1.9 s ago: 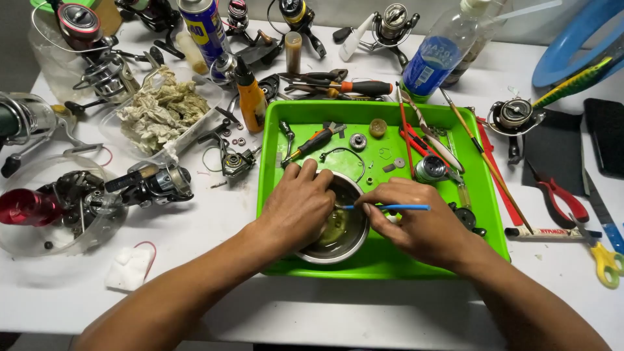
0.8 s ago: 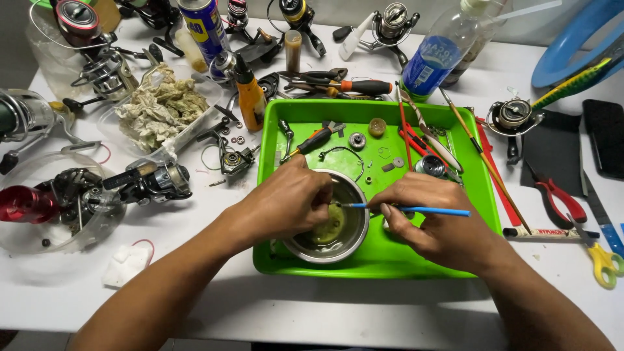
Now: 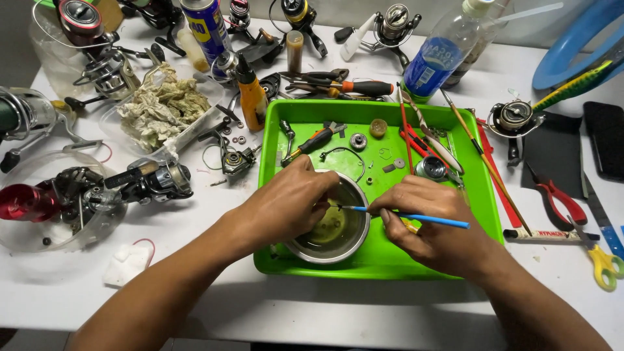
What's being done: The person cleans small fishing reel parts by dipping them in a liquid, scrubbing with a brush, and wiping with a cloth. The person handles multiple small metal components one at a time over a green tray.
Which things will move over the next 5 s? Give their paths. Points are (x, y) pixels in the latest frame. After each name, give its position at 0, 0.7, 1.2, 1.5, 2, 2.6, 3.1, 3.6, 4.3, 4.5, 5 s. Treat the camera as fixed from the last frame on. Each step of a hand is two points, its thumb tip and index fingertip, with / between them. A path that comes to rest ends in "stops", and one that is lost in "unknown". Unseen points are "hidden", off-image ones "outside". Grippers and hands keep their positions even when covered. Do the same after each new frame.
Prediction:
blue-handled paintbrush: (400, 214) (395, 217) (393, 224) (398, 221) (396, 223) (395, 225) (394, 227) (398, 225) (403, 222) stops
left hand: (321, 207)/(332, 198) (323, 201)/(336, 189) (319, 197)/(338, 186) (319, 193)/(336, 178) (325, 193)/(336, 179) (326, 194)/(337, 181) (326, 196)/(337, 182) (327, 194)/(335, 182) (329, 200)/(338, 184) (328, 203)/(338, 187) (322, 205)/(336, 188)
right hand: (381, 208)/(369, 212) (375, 209)/(365, 214) (370, 219)/(360, 225) (374, 216)/(360, 219) (373, 216)/(360, 218) (374, 220)/(359, 224) (372, 221)/(357, 225) (375, 219)/(360, 223) (380, 217)/(366, 221) (386, 211)/(371, 216) (381, 214)/(369, 220)

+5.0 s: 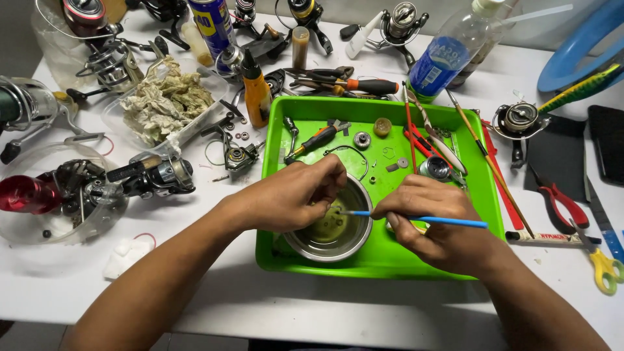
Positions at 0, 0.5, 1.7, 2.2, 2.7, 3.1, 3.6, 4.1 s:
blue-handled paintbrush: (411, 218) (409, 221) (397, 214) (396, 213) (404, 205) (402, 199) (408, 199) (400, 202)
small bent metal pin: (337, 202) hidden (356, 212) (361, 211) (348, 206) (339, 203) (329, 200) (329, 203)
left hand: (325, 204)/(340, 186) (323, 197)/(337, 182) (344, 210)/(352, 191) (366, 215)/(363, 183) (369, 209)/(374, 194) (339, 188)/(341, 183) (317, 211)/(313, 208) (319, 210)/(315, 208)
right hand: (387, 213)/(374, 219) (385, 215)/(373, 221) (370, 217)/(364, 219) (368, 211)/(361, 216) (370, 208)/(368, 212) (377, 211)/(365, 202) (381, 199)/(371, 196) (377, 197)/(365, 197)

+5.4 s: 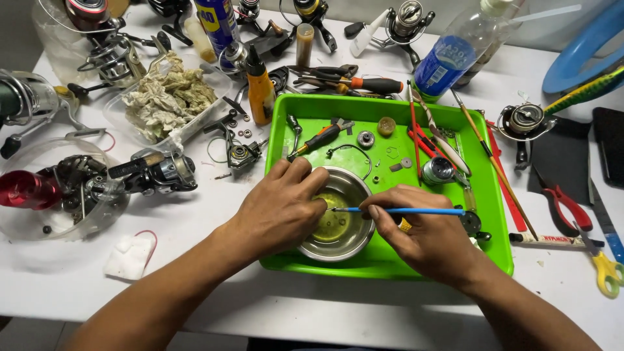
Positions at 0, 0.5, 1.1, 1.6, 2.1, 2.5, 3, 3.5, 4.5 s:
blue-handled paintbrush: (397, 211) (407, 202) (409, 199) (409, 202) (415, 201) (424, 206) (408, 210) (404, 217) (404, 220)
small bent metal pin: (330, 209) (331, 210) (332, 206) (331, 202) (332, 203) (332, 193) (331, 196) (330, 198) (333, 180)
left hand: (318, 205)/(313, 209) (314, 203)/(313, 208) (326, 190)/(316, 204) (323, 187)/(314, 199) (324, 194)/(315, 200) (323, 200)/(311, 203) (324, 204)/(315, 204) (321, 198)/(314, 197) (321, 184)/(326, 176)
right hand: (371, 206)/(361, 206) (383, 200)/(373, 200) (382, 200)/(366, 203) (384, 198)/(368, 204) (388, 200)/(374, 203) (391, 195)/(372, 193) (383, 202)/(367, 203) (377, 208)/(362, 210) (405, 227)/(371, 202)

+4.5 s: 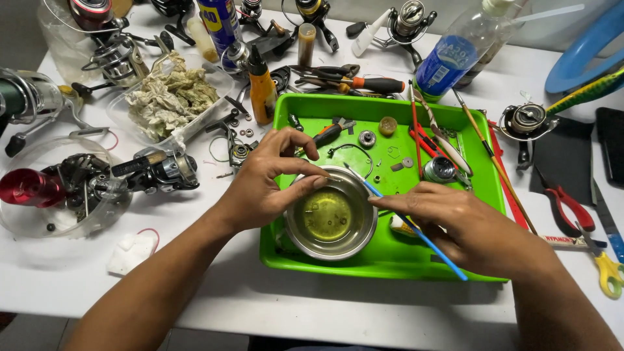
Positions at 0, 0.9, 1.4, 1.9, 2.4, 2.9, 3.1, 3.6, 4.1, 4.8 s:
blue-handled paintbrush: (405, 219) (400, 186) (391, 200) (390, 235) (396, 239) (398, 262) stops
small bent metal pin: (334, 179) (333, 191) (333, 190) (335, 191) (338, 196) (342, 194) (347, 198) (390, 192) (394, 200) (392, 189)
crumpled white wiping cloth: hidden (465, 248) (465, 248) (465, 248) (465, 248) (465, 248) (461, 239) (459, 209) (466, 221) (464, 245)
left hand: (322, 183)/(327, 175) (325, 203)/(326, 195) (327, 206)/(326, 198) (328, 206)/(327, 197) (329, 211)/(331, 202) (333, 207)/(335, 197) (335, 210)/(340, 200) (383, 203)/(381, 197) (394, 203)/(391, 200) (390, 194)/(391, 193)
right hand: (406, 227)/(372, 202) (407, 199)/(391, 199) (399, 214)/(382, 209) (382, 244)/(383, 225) (384, 246)/(385, 222) (447, 233)/(446, 211) (451, 241)/(454, 233) (426, 197)/(430, 176) (404, 200)/(398, 197) (402, 195)/(391, 191)

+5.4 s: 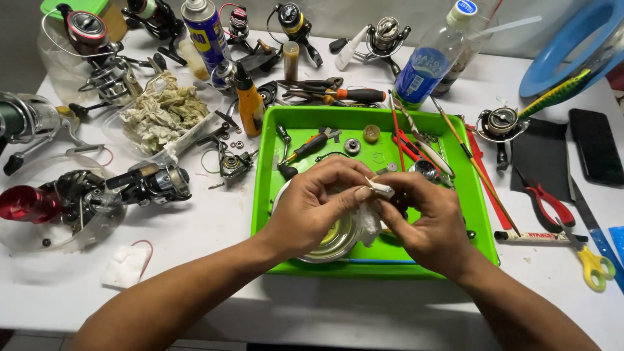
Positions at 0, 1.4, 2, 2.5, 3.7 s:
small bent metal pin: (369, 181) (380, 196) hidden hidden hidden
crumpled white wiping cloth: (371, 208) (366, 210) (368, 218) (365, 226) (457, 227)
left hand: (369, 191)/(371, 189) (368, 199)/(376, 179) (367, 200)/(373, 191) (370, 198)/(371, 185) (362, 197)/(356, 175)
right hand: (373, 203)/(371, 181) (385, 195)/(384, 198) (379, 201)/(375, 205) (381, 198)/(375, 197) (448, 223)/(447, 214)

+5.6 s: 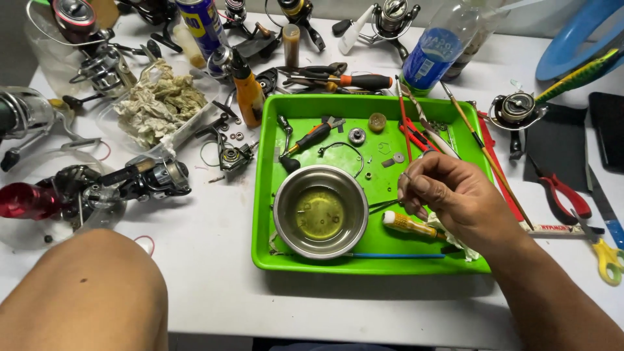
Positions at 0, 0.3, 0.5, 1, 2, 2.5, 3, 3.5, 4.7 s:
small bent metal pin: (405, 175) (410, 175) (396, 194) (370, 221) (343, 199) (348, 201) (384, 207) (367, 209) (361, 201)
small dark metal spring: hidden hidden hidden hidden hidden (449, 175) (392, 195) (373, 207) (369, 208)
right hand: (416, 183)/(412, 188) (422, 181)/(415, 184) (408, 192)/(399, 201) (371, 220)/(363, 226) (445, 186)/(448, 167) (458, 185)/(458, 179) (403, 210)/(398, 193) (385, 217)/(378, 204) (382, 220)/(375, 209)

